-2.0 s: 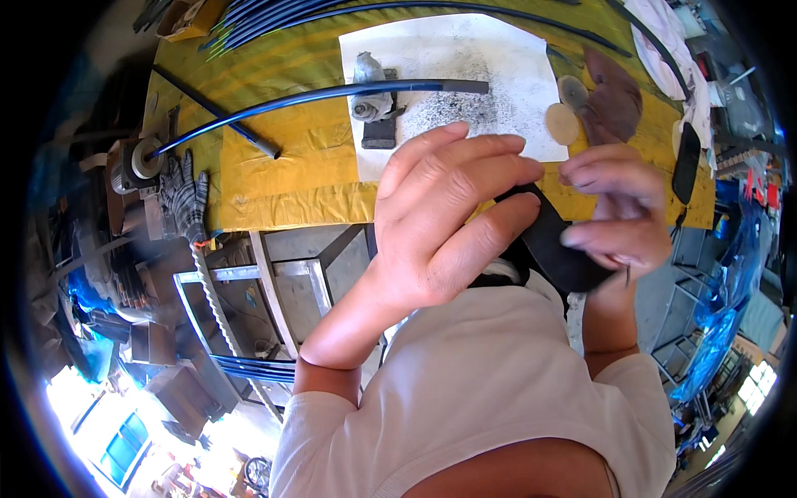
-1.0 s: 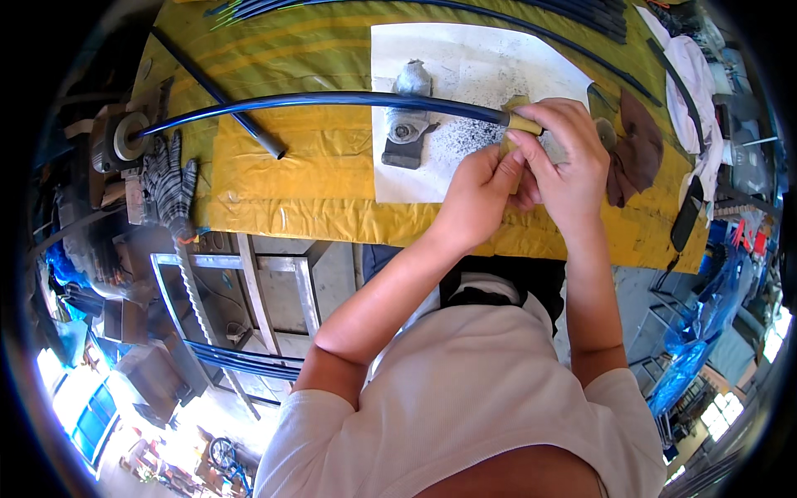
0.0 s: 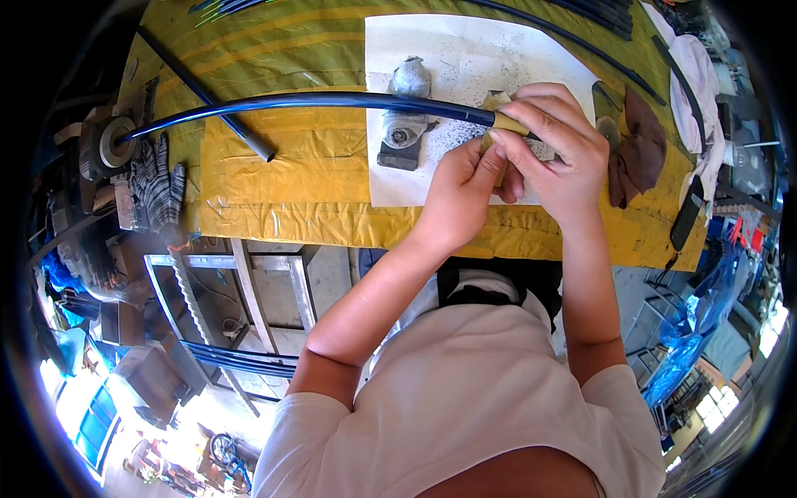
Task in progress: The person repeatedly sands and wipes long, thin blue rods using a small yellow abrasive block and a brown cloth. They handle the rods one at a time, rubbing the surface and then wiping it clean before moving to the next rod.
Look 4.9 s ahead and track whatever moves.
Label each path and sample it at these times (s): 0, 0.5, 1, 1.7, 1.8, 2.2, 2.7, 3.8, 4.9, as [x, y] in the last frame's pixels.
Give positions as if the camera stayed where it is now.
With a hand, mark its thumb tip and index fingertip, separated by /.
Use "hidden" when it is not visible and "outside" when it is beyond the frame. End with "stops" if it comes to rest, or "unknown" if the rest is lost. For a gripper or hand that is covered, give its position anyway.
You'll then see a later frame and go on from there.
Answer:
yellow-backed sandpaper strip: [508, 124] [510, 123] [530, 128] [547, 134] [547, 133] [526, 128] [510, 122] [515, 119] [504, 120]
left hand: [500, 142]/[517, 166] [501, 141]/[517, 165] [524, 146]/[535, 172] [537, 149]/[547, 177] [537, 149]/[547, 177] [521, 146]/[533, 172] [504, 138]/[521, 165] [511, 142]/[526, 170] [515, 136]/[526, 165]
right hand: [500, 129]/[511, 107] [500, 129]/[511, 108] [524, 136]/[533, 114] [539, 140]/[550, 118] [540, 140]/[551, 118] [522, 134]/[531, 113] [505, 128]/[512, 106] [509, 132]/[514, 102] [504, 124]/[507, 99]

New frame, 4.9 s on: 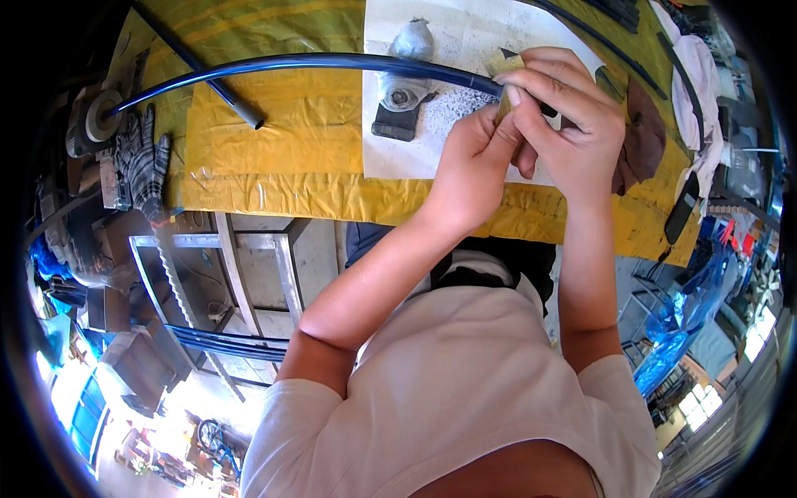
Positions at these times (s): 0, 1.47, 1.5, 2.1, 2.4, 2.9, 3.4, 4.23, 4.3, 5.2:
yellow-backed sandpaper strip: [508, 95] [511, 94] [511, 94] [529, 99] [551, 108] [543, 106] [514, 93] stops
left hand: [519, 112]/[529, 142] [507, 108]/[521, 137] [508, 109]/[522, 136] [522, 110]/[534, 144] [547, 123]/[554, 153] [537, 120]/[551, 148] [511, 106]/[527, 135] [515, 110]/[531, 130] stops
right hand: [508, 98]/[513, 73] [505, 102]/[516, 80] [504, 102]/[516, 80] [521, 106]/[532, 83] [544, 115]/[555, 93] [535, 112]/[550, 89] [508, 100]/[519, 77] stops

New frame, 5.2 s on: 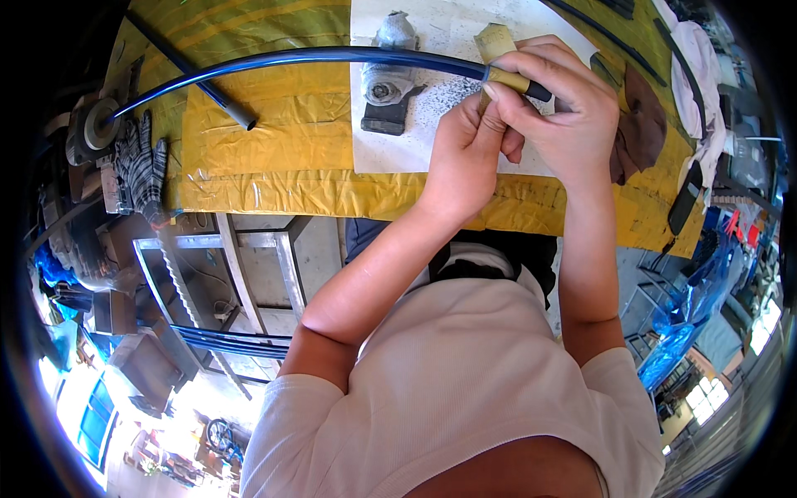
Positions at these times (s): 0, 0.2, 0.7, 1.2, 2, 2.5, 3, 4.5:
yellow-backed sandpaper strip: [507, 80] [507, 80] [541, 96] [533, 93] [553, 88] hidden hidden hidden
glossy blue rod with sanded end: [321, 54] [321, 54] [321, 54] [321, 54] [321, 54] [321, 54] [279, 57] [336, 15]
brown cloth: [641, 127] [641, 127] [641, 127] [641, 127] [641, 127] [641, 127] [688, 147] [629, 148]
left hand: [509, 97]/[526, 121] [510, 97]/[524, 123] [538, 117]/[552, 139] [532, 109]/[544, 133] [572, 200]/[560, 155] [435, 163]/[440, 146] [185, 68]/[215, 50] unknown
right hand: [500, 86]/[507, 62] [500, 86]/[509, 63] [533, 107]/[544, 80] [525, 102]/[541, 80] [598, 72]/[570, 58] [660, 148]/[685, 137] [699, 131]/[696, 123] [658, 148]/[686, 120]

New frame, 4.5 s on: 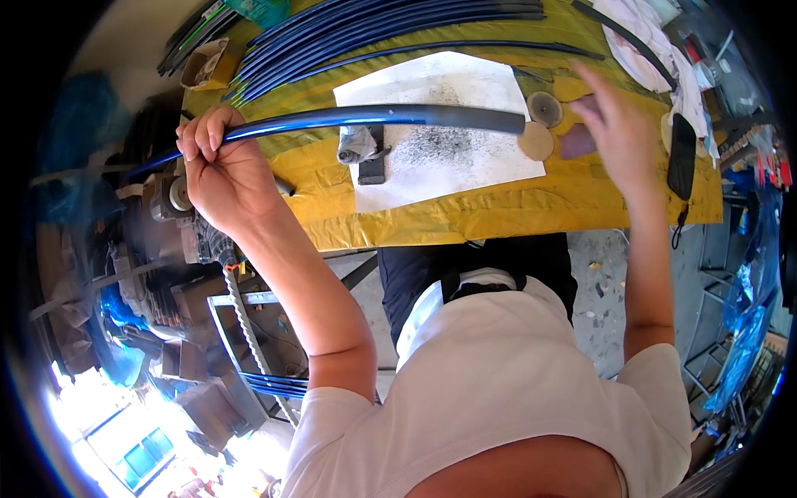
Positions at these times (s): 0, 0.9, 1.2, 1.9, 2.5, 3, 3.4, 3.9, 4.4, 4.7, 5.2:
glossy blue rod with sanded end: [318, 118] [282, 174] [388, 47] [381, 83] [378, 102] [371, 117] [390, 122] [454, 248] [175, 289] hidden [237, 192]
thicker dark blue tube: [281, 187] [213, 162] [200, 157] [213, 136] [125, 199] [127, 207] [101, 226] [228, 97] [476, 167] [355, 75] [512, 185]
left hand: [181, 131]/[178, 139] [158, 183]/[154, 185] [222, 154]/[228, 149] [258, 153]/[265, 156] [129, 197]/[137, 199] [120, 202]/[128, 209] [110, 214]/[127, 206] [361, 209]/[355, 187] [277, 248]/[254, 236] [383, 288]/[334, 143] [152, 182]/[154, 191]
right hand: [571, 110]/[574, 69] [494, 219]/[464, 158] [586, 125]/[554, 127] [644, 124]/[631, 133] [667, 201]/[661, 220] [655, 196]/[648, 222] [670, 219]/[653, 222] [523, 273]/[523, 201] [678, 172]/[698, 153] [547, 225]/[570, 220] [646, 246]/[658, 233]

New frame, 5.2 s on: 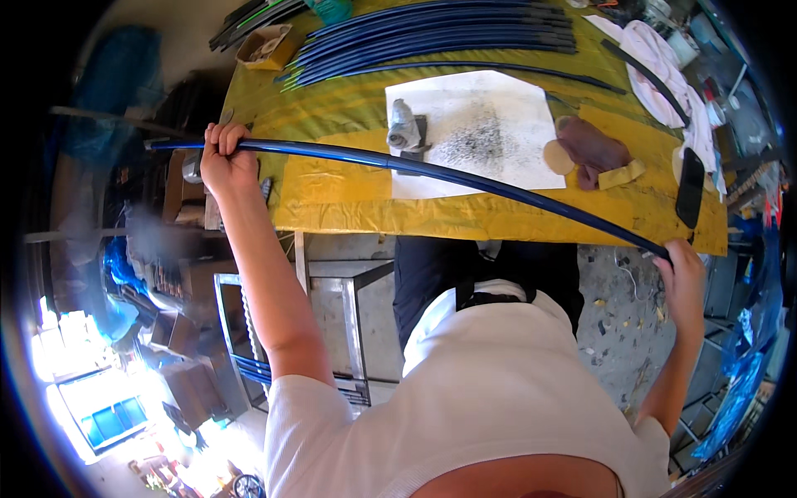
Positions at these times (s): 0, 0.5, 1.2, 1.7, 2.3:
glossy blue rod with sanded end: [293, 147] [254, 91] [322, 118] [310, 140] [299, 154]
thicker dark blue tube: [536, 199] [453, 178] [545, 207] [553, 212] [570, 231]
left hand: [206, 124]/[207, 132] [249, 87]/[268, 80] [258, 109]/[275, 105] [234, 126]/[246, 123] [214, 141]/[237, 146]
right hand: [654, 257]/[665, 245] [586, 275]/[582, 290] [611, 248]/[625, 222] [658, 258]/[675, 248] [666, 275]/[678, 272]

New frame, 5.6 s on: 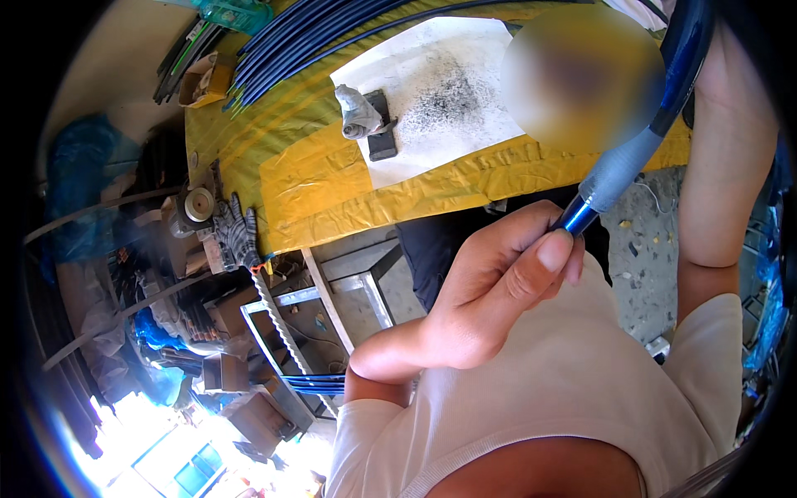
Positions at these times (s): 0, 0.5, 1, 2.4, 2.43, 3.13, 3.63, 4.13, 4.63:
glossy blue rod with sanded end: [574, 219] [596, 220] hidden hidden hidden hidden hidden hidden hidden
thicker dark blue tube: hidden hidden [660, 57] [145, 168] [142, 169] [149, 170] [144, 168] [148, 169] [147, 179]
thin blue rod with green tip: [398, 21] [398, 21] [398, 21] [427, 25] [430, 25] [414, 64] [438, 78] [443, 80] [449, 85]
left hand: [561, 241]/[565, 282] [607, 246]/[581, 272] [615, 204]/[606, 208] [203, 178]/[227, 168] [199, 177]/[222, 167] [160, 155]/[176, 146] [155, 149]/[166, 144] [157, 152]/[168, 148] [156, 161]/[167, 156]

